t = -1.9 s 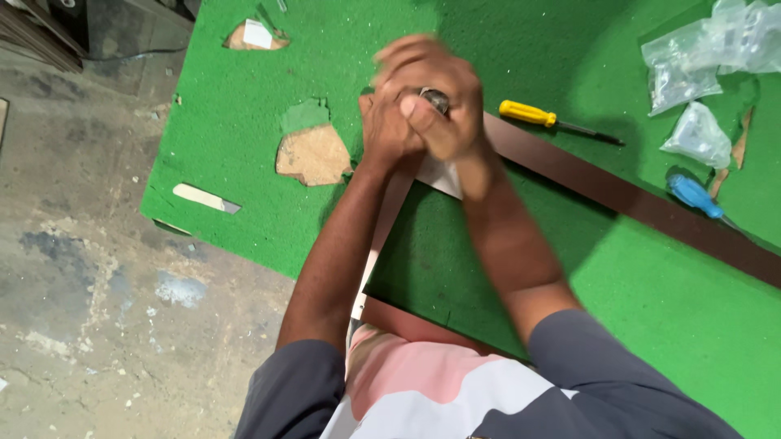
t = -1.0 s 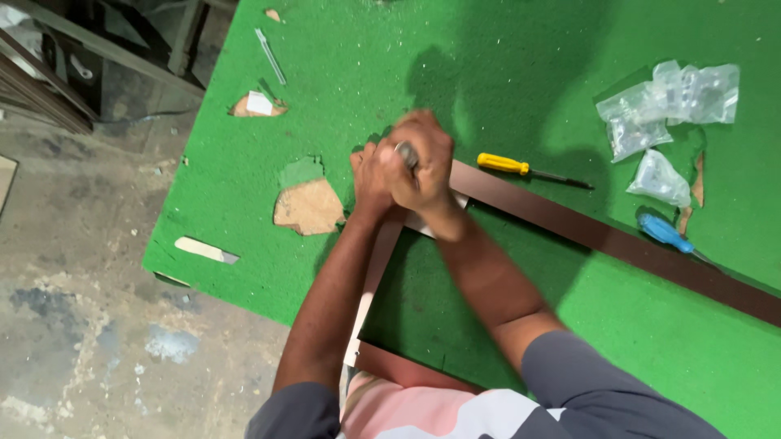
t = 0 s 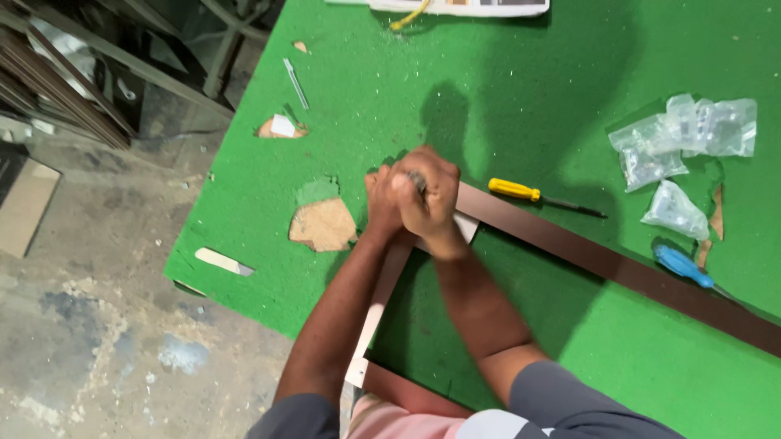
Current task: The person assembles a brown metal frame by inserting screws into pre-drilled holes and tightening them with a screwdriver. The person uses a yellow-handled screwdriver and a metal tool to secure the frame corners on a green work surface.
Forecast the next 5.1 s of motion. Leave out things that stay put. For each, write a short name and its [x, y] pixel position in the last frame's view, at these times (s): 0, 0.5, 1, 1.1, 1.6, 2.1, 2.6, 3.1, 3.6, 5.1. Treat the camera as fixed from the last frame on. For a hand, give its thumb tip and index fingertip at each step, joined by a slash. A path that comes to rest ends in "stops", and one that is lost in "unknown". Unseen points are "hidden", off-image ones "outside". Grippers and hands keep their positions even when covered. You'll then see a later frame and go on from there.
silver metal-handled screwdriver: [415, 184] [419, 197] [437, 173] [432, 193] [445, 164] [443, 183] [500, 216] [495, 272] [513, 204] [456, 171]
left hand: [425, 192]/[421, 171] [426, 199]/[423, 175] [426, 189]/[418, 161] [429, 190]/[421, 162] [434, 195]/[420, 165] [431, 190]/[421, 162] [440, 208]/[419, 164] [439, 203]/[419, 161] stops
right hand: [402, 178]/[408, 175] [404, 216]/[408, 212] [415, 162]/[420, 168] [403, 194]/[413, 194] [421, 154]/[424, 156] [415, 177]/[422, 184] [460, 205]/[474, 210] [445, 261]/[465, 248] [534, 187]/[523, 190] [429, 168]/[441, 171]

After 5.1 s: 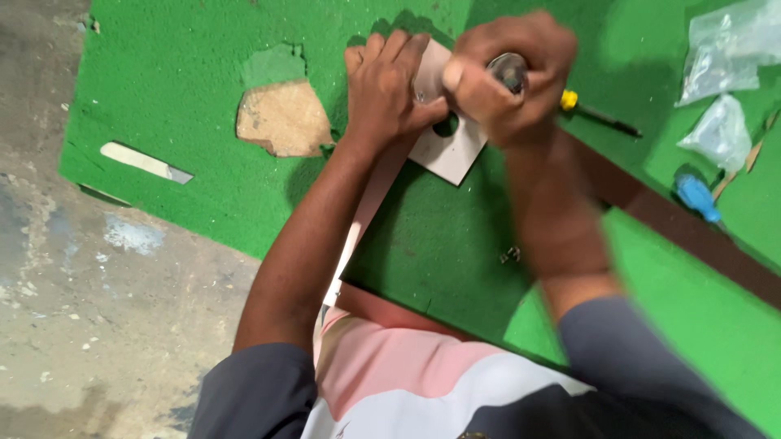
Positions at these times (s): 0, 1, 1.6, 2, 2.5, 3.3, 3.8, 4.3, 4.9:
silver metal-handled screwdriver: [504, 74] [512, 78] [511, 65] [523, 68] [487, 53] [526, 60] [542, 53] [518, 65] [539, 50]
left hand: [447, 101]/[423, 34] [446, 101]/[423, 33] [446, 97]/[422, 31] [446, 96]/[424, 30] [440, 104]/[421, 26] [535, 87]/[533, 63] [524, 90]/[531, 58] [522, 66]/[516, 38] [473, 91]/[466, 42]
right hand: [462, 65]/[475, 69] [477, 73]/[469, 77] [510, 27]/[502, 36] [494, 64]/[502, 66] [507, 11]/[485, 26] [524, 32]/[512, 39] [503, 9]/[505, 25] [460, 85]/[467, 82] [538, 12]/[540, 25]

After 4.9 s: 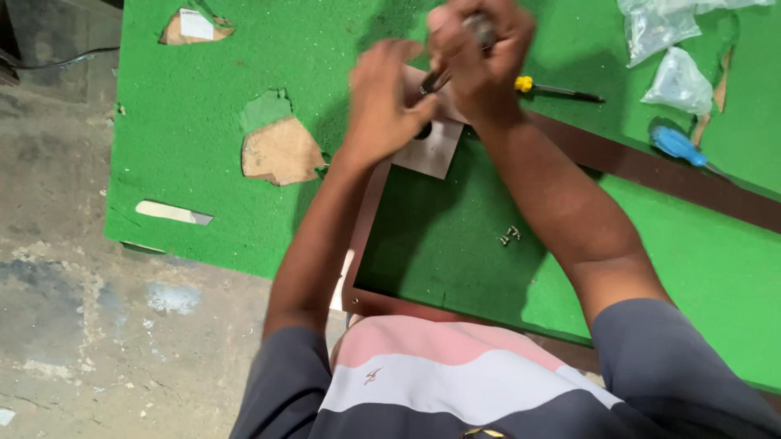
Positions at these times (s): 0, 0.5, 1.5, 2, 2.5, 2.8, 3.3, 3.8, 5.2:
silver metal-handled screwdriver: [461, 46] [449, 83] [406, 93] [406, 95] [391, 95] [399, 91] [393, 88] [478, 220] [504, 63]
left hand: [431, 95]/[415, 57] [387, 109]/[374, 95] [426, 109]/[397, 75] [427, 91]/[423, 92] [406, 102]/[404, 88] [424, 92]/[418, 78] [412, 108]/[408, 90] [454, 214]/[459, 202] [424, 142]/[403, 100]
right hand: [451, 18]/[457, 27] [449, 44]/[450, 61] [388, 103]/[378, 105] [373, 79]/[384, 70] [356, 76]/[370, 82] [376, 101]/[376, 92] [360, 62]/[376, 71] [498, 237]/[492, 218] [526, 9]/[510, 39]

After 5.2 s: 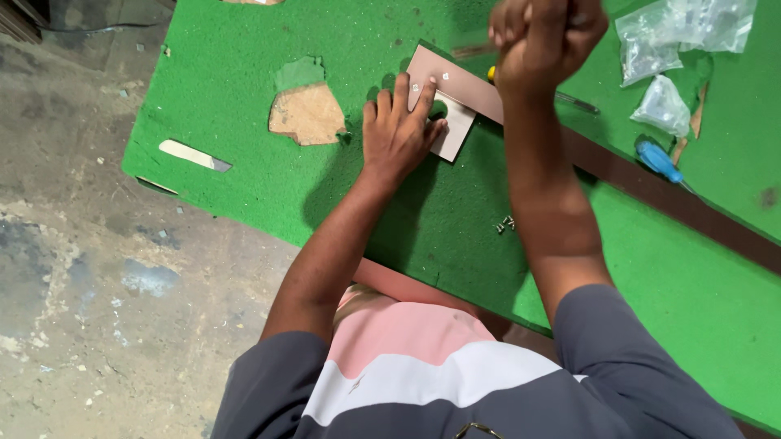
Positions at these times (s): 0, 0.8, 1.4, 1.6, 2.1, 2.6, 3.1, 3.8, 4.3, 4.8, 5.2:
silver metal-handled screwdriver: [527, 39] [443, 18] [534, 130] [552, 181] [527, 75] [460, 32] [460, 31] [535, 126] [595, 289] stops
brown metal frame: [586, 154] [586, 154] [586, 154] [586, 154] [586, 154] [586, 154] [586, 154] [586, 154] [589, 158] [592, 174] [580, 173]
white square plate with a round hole: [450, 128] [450, 128] [450, 128] [450, 128] [450, 128] [450, 128] [450, 128] [450, 128] [440, 147] [400, 223] [385, 236]
left hand: [441, 124]/[429, 80] [441, 123]/[427, 79] [440, 116]/[429, 51] [437, 107]/[425, 55] [421, 50]/[427, 39] [418, 52]/[418, 41] [421, 52]/[406, 42] unknown
right hand: outside/[534, 21] outside/[474, 3] [568, 102]/[550, 124] [577, 154]/[558, 166] [547, 46]/[533, 64] [451, 21]/[454, 36] [437, 17]/[453, 44] [507, 124]/[524, 140] [565, 255]/[582, 250] [417, 222]/[431, 189] [382, 220]/[387, 192]

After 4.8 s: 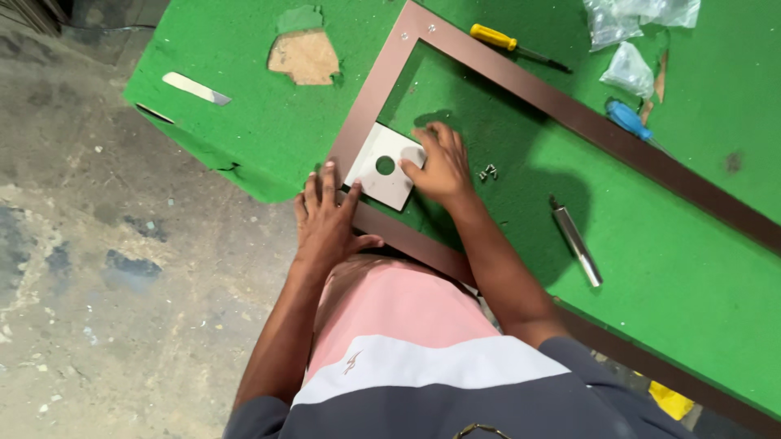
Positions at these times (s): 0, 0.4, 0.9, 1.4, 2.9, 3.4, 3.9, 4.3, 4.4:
brown metal frame: [564, 110] [553, 108] [541, 97] [553, 99] [543, 127] [537, 126] [549, 132] [532, 123] [529, 122]
white square plate with a round hole: [387, 167] [370, 182] [366, 177] [368, 177] [375, 187] stops
left hand: [376, 240]/[361, 183] [343, 230]/[344, 191] [336, 227]/[339, 188] [339, 224]/[346, 181] [373, 195]/[311, 205] [366, 192]/[303, 204] [359, 194]/[305, 201] [309, 197]/[317, 199] [309, 197]/[318, 200]
right hand: [403, 164]/[417, 133] [370, 164]/[376, 138] [357, 180]/[368, 153] [361, 171]/[372, 151] [353, 180]/[335, 142] [349, 185]/[334, 149] [350, 180]/[343, 148] [350, 182]/[334, 148] [350, 181]/[333, 148]

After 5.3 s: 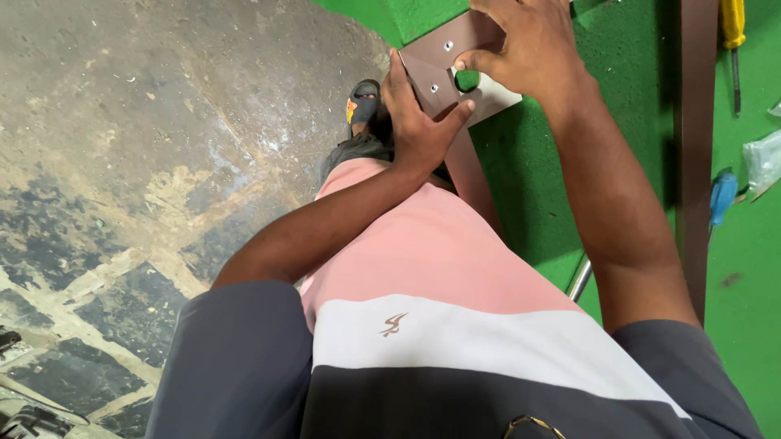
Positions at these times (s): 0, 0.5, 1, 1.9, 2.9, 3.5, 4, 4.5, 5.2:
brown metal frame: [696, 152] [688, 160] [685, 159] [675, 157] [675, 148] [685, 144] [691, 134] [698, 137] [703, 153]
left hand: [471, 103]/[390, 54] [464, 94]/[391, 51] [453, 91]/[394, 52] [409, 56]/[409, 53] [402, 60]/[402, 55] [410, 53]/[410, 65] [451, 103]/[398, 51] [461, 91]/[399, 49] [459, 91]/[395, 51]
right hand: [464, 67]/[477, 10] [464, 71]/[477, 15] [453, 69]/[474, 29] [453, 72]/[470, 44] [450, 69]/[470, 29] [449, 70]/[477, 36] unknown

